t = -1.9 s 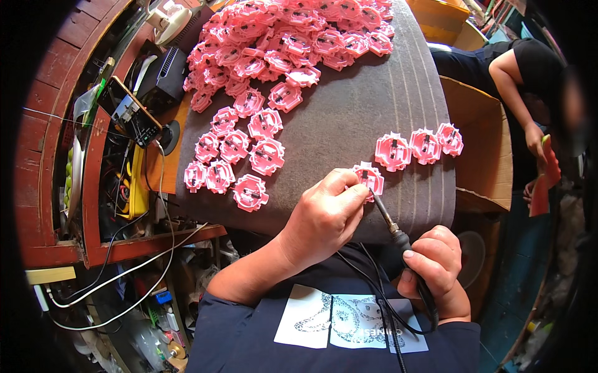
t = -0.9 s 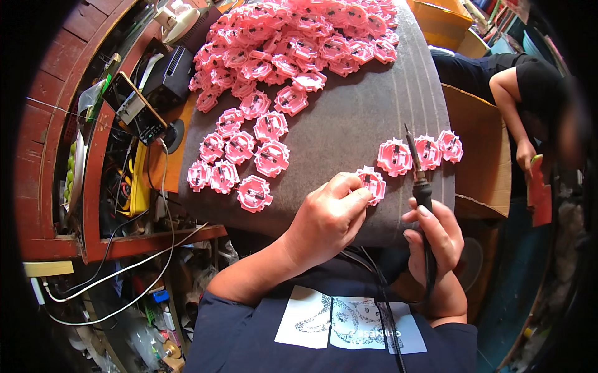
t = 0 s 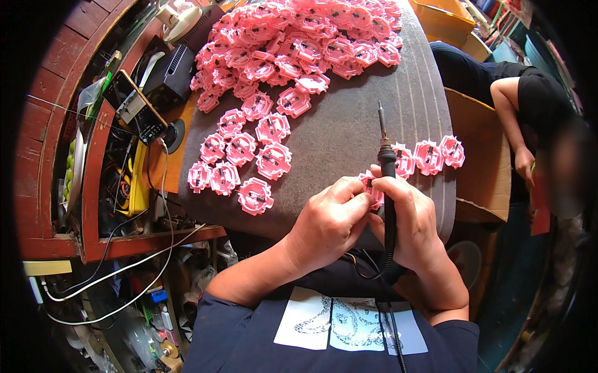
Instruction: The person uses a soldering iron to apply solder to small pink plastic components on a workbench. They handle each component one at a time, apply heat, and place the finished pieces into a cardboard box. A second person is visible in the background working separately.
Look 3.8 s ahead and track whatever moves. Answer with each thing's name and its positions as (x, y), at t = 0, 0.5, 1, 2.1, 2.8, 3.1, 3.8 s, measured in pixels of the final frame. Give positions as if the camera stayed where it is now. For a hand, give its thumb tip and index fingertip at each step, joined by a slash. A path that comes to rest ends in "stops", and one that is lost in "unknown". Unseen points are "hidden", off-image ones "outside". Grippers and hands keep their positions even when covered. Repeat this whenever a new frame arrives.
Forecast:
soldering iron: (387, 159) (382, 157) (406, 140) (364, 181) (376, 167) (376, 167) (389, 193)
pink plastic component: (371, 190) (370, 191) (384, 171) (417, 153) stops
pink plastic component: (255, 196) (255, 196) (258, 195) (347, 190) (353, 194) stops
pink plastic component: (401, 161) (401, 161) (415, 154) (443, 141) stops
pink plastic component: (428, 158) (428, 158) (438, 147) hidden hidden hidden hidden
left hand: (365, 209)/(373, 199) (367, 208)/(375, 195) (260, 223)/(253, 196) (342, 218)/(352, 195) (349, 213)/(356, 200) stops
right hand: (370, 214)/(374, 179) (370, 211)/(370, 180) (392, 185)/(395, 158) (351, 225)/(347, 206) (364, 210)/(362, 193) (364, 210)/(363, 194) (366, 245)/(376, 215)

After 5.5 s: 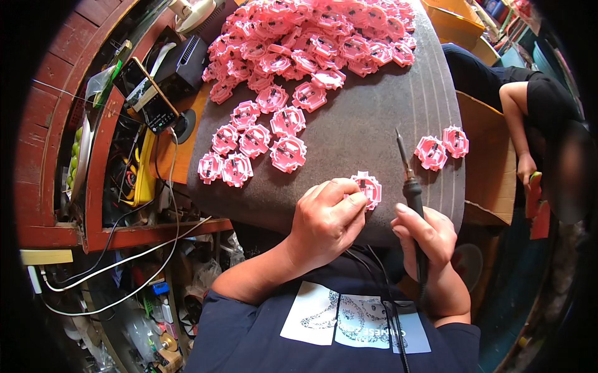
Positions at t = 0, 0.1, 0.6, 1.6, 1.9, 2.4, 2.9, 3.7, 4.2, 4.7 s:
soldering iron: (412, 190) (402, 171) (385, 161) (438, 143) (395, 180) (397, 174) (405, 168) (402, 187) (427, 205) (408, 240)
pink plastic component: (366, 190) (366, 190) (366, 190) (401, 165) stops
pink plastic component: (288, 154) (288, 154) (288, 154) (308, 162) (370, 187) stops
left hand: (360, 208)/(365, 199) (360, 208)/(366, 197) (362, 209)/(366, 196) (311, 184)/(314, 173) (357, 215)/(369, 198) (366, 217)/(375, 198) (368, 210)/(377, 197) (369, 207)/(373, 198) (368, 204)/(371, 197) (366, 203)/(369, 198)
right hand: (393, 230)/(396, 214) (382, 221)/(383, 196) (372, 212)/(368, 182) (402, 191)/(411, 161) (371, 223)/(369, 202) (380, 211)/(379, 202) (382, 204)/(388, 194) (373, 227)/(378, 209) (404, 260)/(419, 219) (405, 272)/(407, 249)

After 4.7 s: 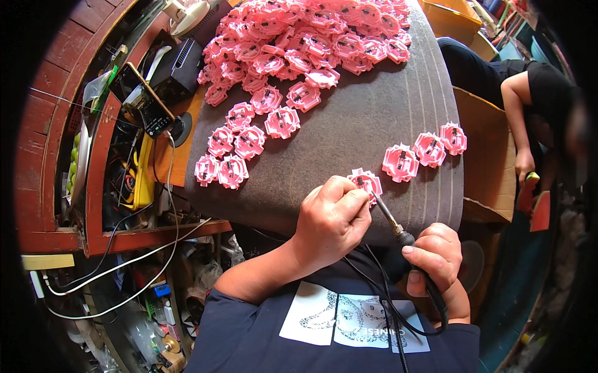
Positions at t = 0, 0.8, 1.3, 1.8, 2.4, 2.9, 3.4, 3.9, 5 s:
soldering iron: (406, 240) (402, 241) (421, 191) (383, 158) (379, 157) (410, 138) (389, 167) (391, 160) (415, 216)
pink plastic component: (364, 186) (364, 185) (365, 186) (365, 186) (364, 185) (387, 165) (409, 153) stops
pink plastic component: (282, 122) (282, 122) (282, 122) (282, 122) (282, 122) (290, 124) (363, 179) stops
left hand: (363, 202)/(366, 197) (363, 202)/(367, 197) (363, 203)/(366, 197) (366, 206)/(370, 193) (364, 204)/(369, 193) (292, 156)/(292, 134) (359, 204)/(368, 184) (360, 203)/(369, 189) (359, 195)/(361, 190)
right hand: (404, 271)/(405, 248) (401, 266)/(400, 250) (402, 222)/(406, 205) (374, 210)/(372, 179) (372, 208)/(369, 180) (397, 184)/(395, 155) (374, 209)/(371, 189) (374, 203)/(375, 179) (401, 267)/(408, 225)

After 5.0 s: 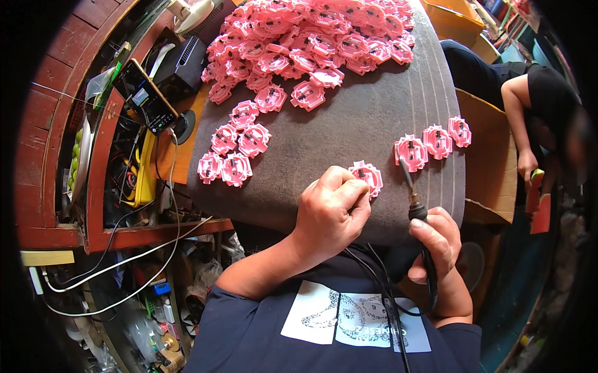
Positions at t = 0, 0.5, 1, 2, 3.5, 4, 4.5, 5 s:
soldering iron: (418, 214) (405, 231) (403, 233) (384, 150) (393, 142) (397, 161) (390, 159) (396, 154)
pink plastic component: (365, 179) (365, 178) (366, 178) (366, 178) (375, 173) (416, 152) stops
pink plastic component: (307, 95) (307, 95) (307, 95) (307, 95) (327, 141) (361, 179) (365, 180) (370, 176)
left hand: (362, 194)/(364, 189) (362, 193)/(365, 190) (362, 193)/(364, 192) (364, 193)/(366, 187) (333, 162)/(321, 150) (359, 198)/(357, 188) (360, 200)/(373, 184) (368, 199)/(374, 184)
right hand: (404, 265)/(411, 224) (405, 258)/(398, 242) (404, 259)/(397, 245) (374, 201)/(375, 167) (383, 189)/(383, 157) (381, 204)/(382, 179) (378, 199)/(377, 176) (380, 194)/(384, 172)

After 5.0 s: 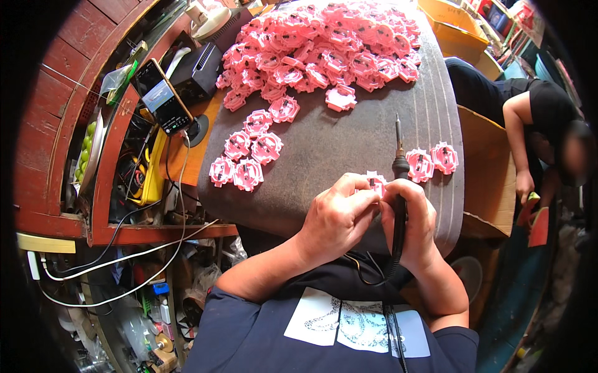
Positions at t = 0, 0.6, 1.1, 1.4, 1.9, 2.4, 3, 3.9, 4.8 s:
soldering iron: (400, 167) (397, 189) (420, 206) (407, 231) (403, 242) (399, 243) (422, 198) (386, 155) (399, 149)
left hand: (371, 208)/(378, 195) (372, 201)/(375, 194) (368, 205)/(371, 198) (367, 206)/(372, 197) (368, 205)/(372, 198) (368, 205)/(372, 198) (370, 206)/(372, 197) (368, 204)/(372, 196) (296, 166)/(293, 151)
right hand: (384, 204)/(388, 183) (378, 223)/(380, 207) (398, 250)/(421, 205) (405, 262)/(408, 233) (404, 265)/(402, 246) (395, 269)/(396, 249) (403, 230)/(415, 210) (377, 208)/(377, 176) (388, 197)/(388, 167)

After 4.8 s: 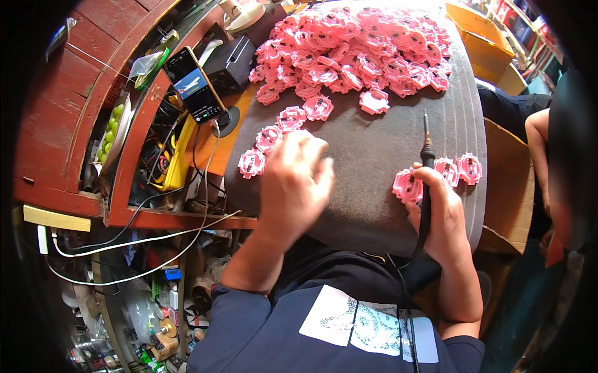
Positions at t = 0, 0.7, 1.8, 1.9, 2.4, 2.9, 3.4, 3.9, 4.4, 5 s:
soldering iron: (427, 156) (435, 177) (438, 185) (437, 184) (427, 182) (426, 178) (427, 175) (425, 192) (436, 225) (429, 250)
pink plastic component: (407, 186) (438, 170) stops
pink plastic component: hidden (400, 190) (404, 107) stops
pink plastic component: (318, 107) (318, 107) (357, 144) (377, 174) (395, 197) (399, 193) stops
left hand: (327, 165)/(325, 149) (391, 209)/(397, 197) (353, 166)/(358, 145) (370, 199)/(383, 175) (390, 221)/(402, 206) (395, 219)/(405, 204) (396, 214)/(402, 204) (399, 212)/(406, 201) (396, 212)/(400, 204) (396, 215)/(400, 205)
right hand: (413, 203)/(416, 173) (404, 218)/(415, 198) (407, 221)/(419, 205) (406, 222)/(418, 204) (408, 217)/(410, 205) (408, 216)/(411, 200) (409, 213)/(413, 195) (403, 225)/(406, 210) (419, 281)/(440, 229) (431, 277)/(430, 257)

